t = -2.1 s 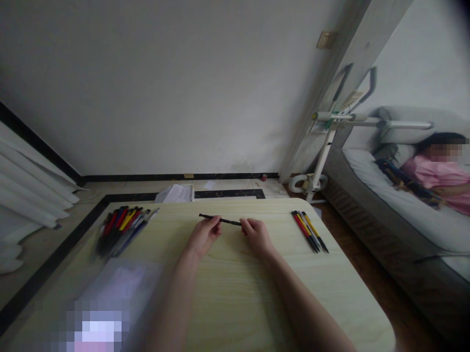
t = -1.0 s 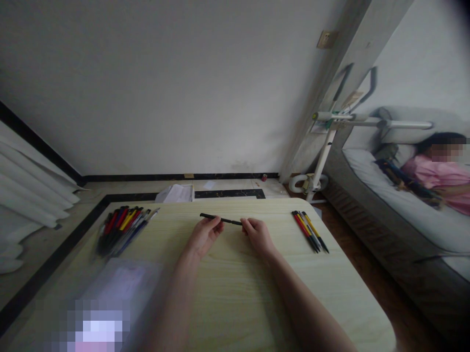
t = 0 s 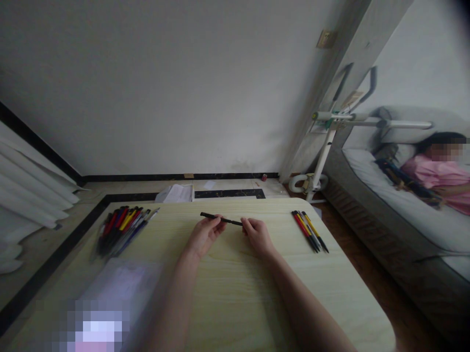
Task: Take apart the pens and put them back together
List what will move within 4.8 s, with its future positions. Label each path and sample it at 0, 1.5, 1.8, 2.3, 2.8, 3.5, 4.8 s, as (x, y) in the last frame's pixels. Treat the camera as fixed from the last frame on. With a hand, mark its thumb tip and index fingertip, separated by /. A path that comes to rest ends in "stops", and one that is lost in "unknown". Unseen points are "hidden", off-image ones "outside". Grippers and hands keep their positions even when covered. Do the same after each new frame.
right hand: (244, 219)/(244, 233) (241, 224)/(240, 221) (242, 224)/(240, 220) (241, 224)/(238, 220) (242, 224)/(238, 222) (240, 225)/(238, 224) (241, 225)/(240, 227)

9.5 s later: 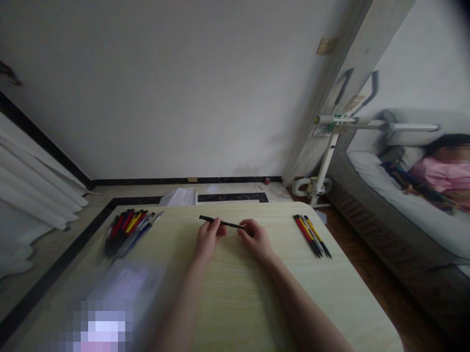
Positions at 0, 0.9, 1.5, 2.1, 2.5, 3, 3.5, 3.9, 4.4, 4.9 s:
left hand: (220, 221)/(222, 222) (216, 220)/(205, 211) (216, 220)/(208, 211) (218, 220)/(220, 224) (219, 220)/(223, 231) stops

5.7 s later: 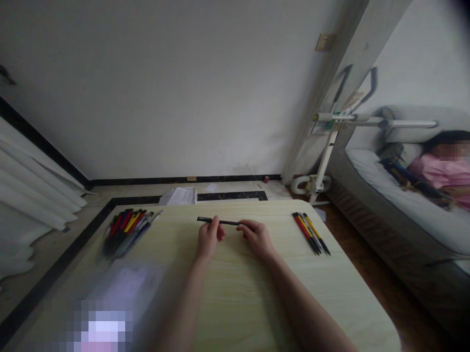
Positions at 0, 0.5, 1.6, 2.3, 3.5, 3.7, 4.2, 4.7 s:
left hand: (217, 220)/(222, 231) (218, 220)/(223, 231) (219, 219)/(222, 226) (218, 219)/(221, 224) stops

